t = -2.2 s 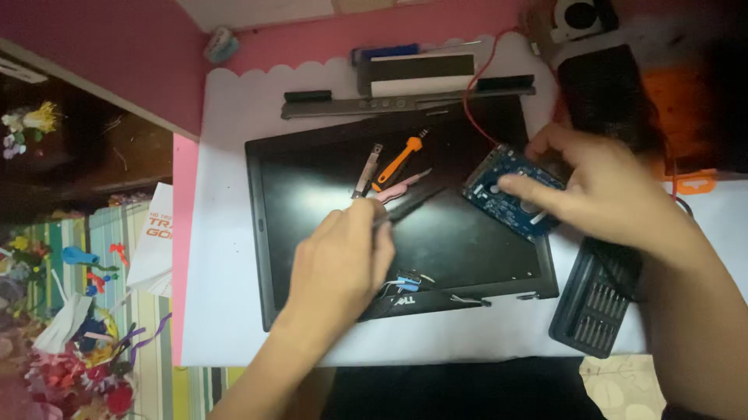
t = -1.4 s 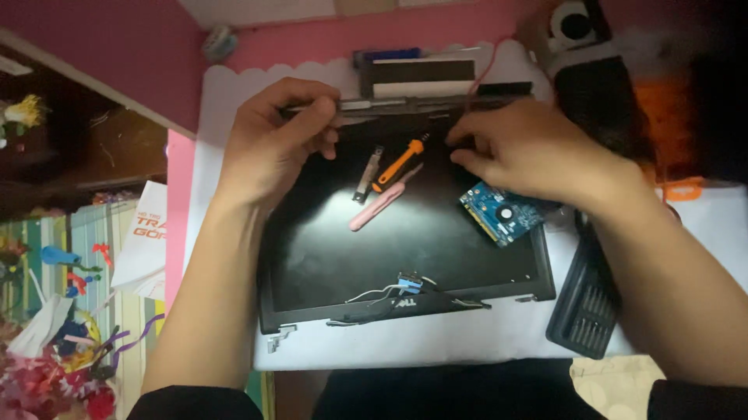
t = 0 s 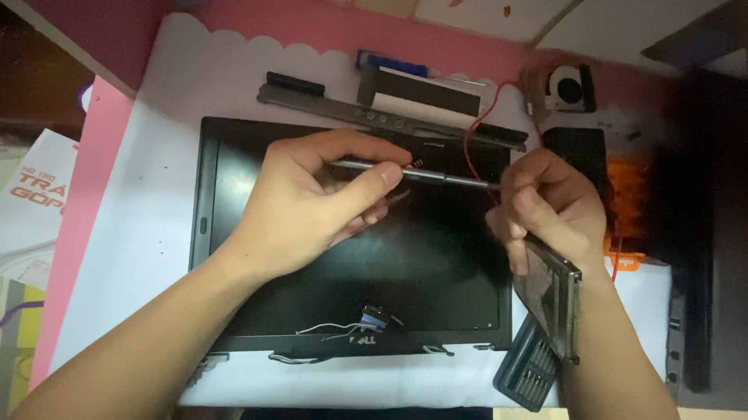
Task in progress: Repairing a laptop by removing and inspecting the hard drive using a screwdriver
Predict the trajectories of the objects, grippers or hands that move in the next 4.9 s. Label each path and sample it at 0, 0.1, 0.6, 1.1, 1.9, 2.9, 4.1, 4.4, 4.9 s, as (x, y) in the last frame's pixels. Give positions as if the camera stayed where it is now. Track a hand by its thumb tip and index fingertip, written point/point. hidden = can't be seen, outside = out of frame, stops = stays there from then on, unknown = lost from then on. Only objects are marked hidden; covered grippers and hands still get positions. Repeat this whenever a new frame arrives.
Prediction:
silver precision screwdriver: (411, 174) (410, 176) (413, 175) (424, 177) (427, 172) (395, 132) (419, 164) (428, 169) (431, 202)
hard drive with blue circuit board: (547, 292) (555, 291) (545, 289) (500, 285) (501, 274) (565, 219) (515, 195) (531, 195) (570, 181)
left hand: (399, 172)/(406, 166) (398, 171)/(408, 169) (398, 173)/(409, 167) (404, 176)/(417, 168) (398, 164)/(410, 161) (370, 127)/(378, 127) (405, 169)/(402, 159) (412, 179)/(405, 164) (427, 207)/(427, 197)
right hand: (519, 198)/(520, 195) (514, 201)/(511, 192) (512, 196)/(513, 192) (513, 193)/(528, 187) (504, 194)/(532, 168) (591, 134)/(475, 177) (527, 167)/(490, 149) (585, 156)/(493, 149) (686, 144)/(513, 130)

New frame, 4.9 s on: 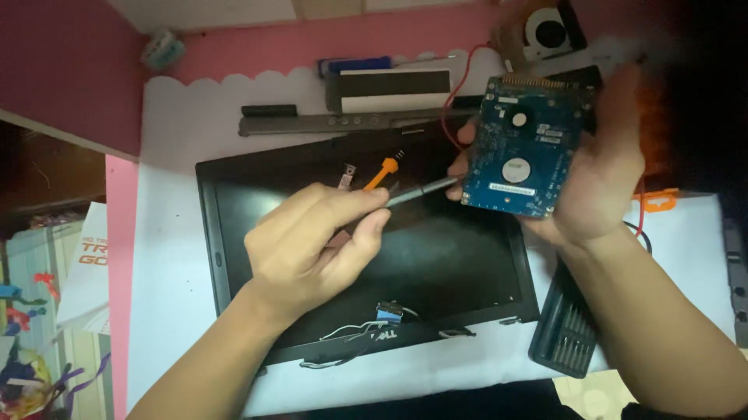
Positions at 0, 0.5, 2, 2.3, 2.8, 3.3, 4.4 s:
silver precision screwdriver: (383, 203) (422, 221) (430, 226) (416, 227) (417, 223) (416, 218) (426, 215)
hard drive with blue circuit board: (524, 147) (531, 148) (511, 154) (516, 150) (524, 149) (526, 149) (547, 149)
left hand: (380, 209)/(380, 199) (406, 231)/(405, 224) (429, 249)/(432, 210) (432, 253)/(424, 204) (406, 234)/(421, 199) (419, 234)/(409, 209) (409, 228)/(404, 223)
right hand: (626, 81)/(460, 107) (621, 94)/(469, 110) (585, 113)/(473, 121) (594, 116)/(479, 113) (604, 115)/(490, 108) (607, 121)/(484, 115) (647, 138)/(512, 108)

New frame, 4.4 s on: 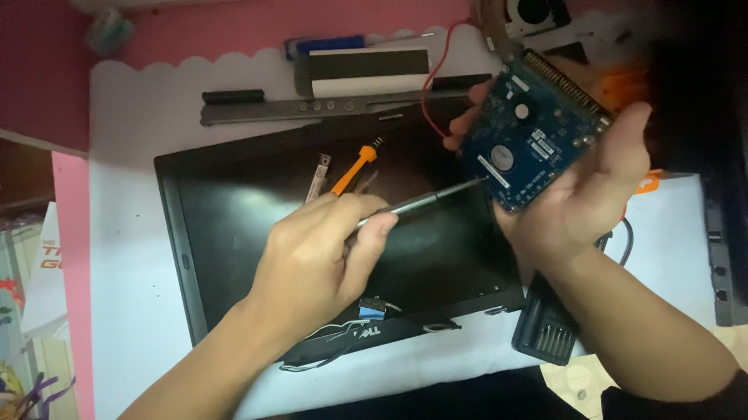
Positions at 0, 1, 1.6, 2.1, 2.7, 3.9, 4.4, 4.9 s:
silver precision screwdriver: (403, 207) (409, 215) (414, 212) (429, 218) (393, 195) (375, 193) (382, 202) (396, 220)
hard drive with blue circuit board: (529, 131) (548, 133) (536, 139) (529, 135) (606, 133) (584, 356) (586, 312) (582, 297)
left hand: (385, 221)/(380, 215) (401, 233)/(384, 227) (399, 220)/(395, 201) (415, 231)/(407, 215) (371, 212)/(369, 188) (335, 222)/(331, 195) (352, 216)/(352, 200) (362, 229)/(365, 212)
right hand: (637, 116)/(491, 87) (666, 137)/(512, 83) (644, 129)/(483, 98) (623, 118)/(478, 98) (580, 130)/(606, 70) (514, 301)/(523, 286) (538, 258)/(529, 262) (532, 203)/(529, 200)

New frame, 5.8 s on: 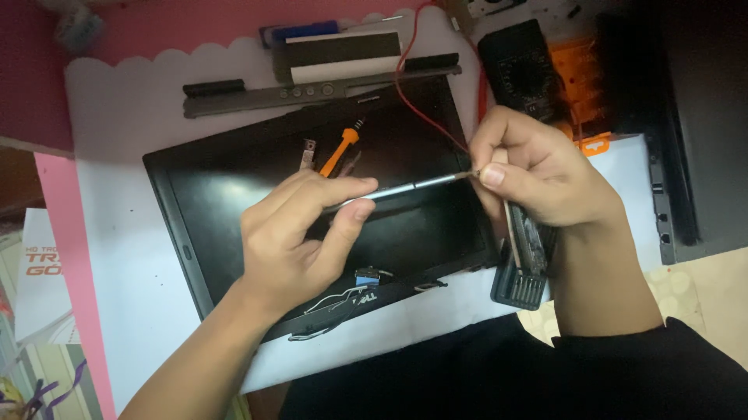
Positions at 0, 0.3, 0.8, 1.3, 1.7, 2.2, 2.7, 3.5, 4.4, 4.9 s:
silver precision screwdriver: (393, 191) (393, 191) (391, 191) (393, 192) (396, 192) (390, 198) (389, 189) (370, 167) (372, 175) (376, 176)
hard drive with blue circuit board: (524, 231) (523, 230) (519, 229) (519, 230) (521, 231) (519, 233) (519, 231) (488, 131) (503, 117) (504, 116)
left hand: (364, 199)/(365, 188) (366, 200)/(367, 189) (365, 198)/(367, 188) (368, 200)/(369, 190) (370, 207)/(378, 195) (373, 204)/(371, 195) (368, 197)/(369, 184) (346, 179)/(344, 167) (360, 184)/(358, 175) (364, 186)/(361, 175)
right hand: (484, 172)/(483, 169) (482, 173)/(483, 170) (477, 174)/(480, 171) (480, 177)/(479, 168) (479, 176)/(480, 173) (471, 182)/(473, 185) (474, 174)/(474, 172) (486, 129)/(480, 104) (508, 114)/(495, 57) (505, 116)/(499, 63)

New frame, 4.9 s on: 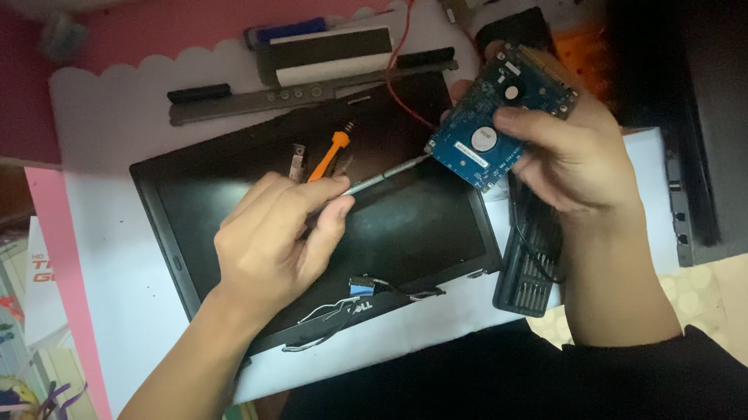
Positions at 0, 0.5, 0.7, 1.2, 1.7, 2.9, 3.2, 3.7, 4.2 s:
silver precision screwdriver: (358, 188) (395, 212) (384, 208) (378, 196) (369, 194) (377, 197) (377, 202) (380, 204) (379, 196)
hard drive with blue circuit board: (499, 118) (492, 116) (483, 122) (479, 143) (466, 163) (454, 210) (453, 205) (450, 209) (464, 205)
left hand: (344, 199)/(342, 186) (378, 227)/(375, 213) (370, 220)/(366, 206) (359, 213)/(356, 195) (355, 210)/(348, 193) (353, 218)/(345, 197) (349, 221)/(350, 202) (353, 221)/(350, 205) (349, 211)/(348, 204)
right hand: (499, 118)/(493, 59) (504, 106)/(486, 54) (549, 77)/(483, 47) (576, 54)/(468, 81) (501, 167)/(452, 106) (499, 219)/(421, 135) (496, 224)/(426, 134) (487, 222)/(421, 138) (491, 206)/(420, 134)

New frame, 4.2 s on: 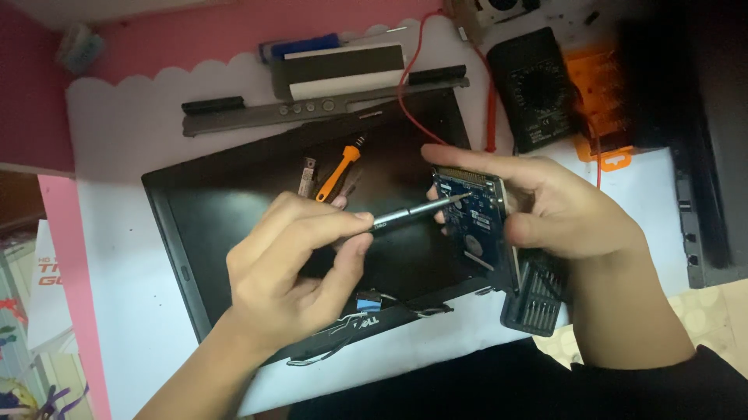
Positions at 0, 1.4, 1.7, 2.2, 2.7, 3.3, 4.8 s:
silver precision screwdriver: (393, 217) (381, 216) (378, 216) (388, 213) (386, 218) (388, 214) (378, 223)
hard drive with blue circuit board: (477, 228) (471, 224) (472, 224) (471, 220) (469, 222) (471, 224) (561, 273)
left hand: (363, 232)/(362, 224) (350, 227)/(345, 190) (360, 241)/(345, 188) (356, 226)/(362, 220) (362, 229)/(365, 214) (366, 224)/(362, 223) (360, 237)/(354, 222)
right hand: (507, 232)/(433, 153) (485, 234)/(438, 144) (487, 237)/(440, 145) (484, 233)/(442, 141) (483, 242)/(444, 142) (479, 230)/(433, 146) (534, 292)/(510, 275)

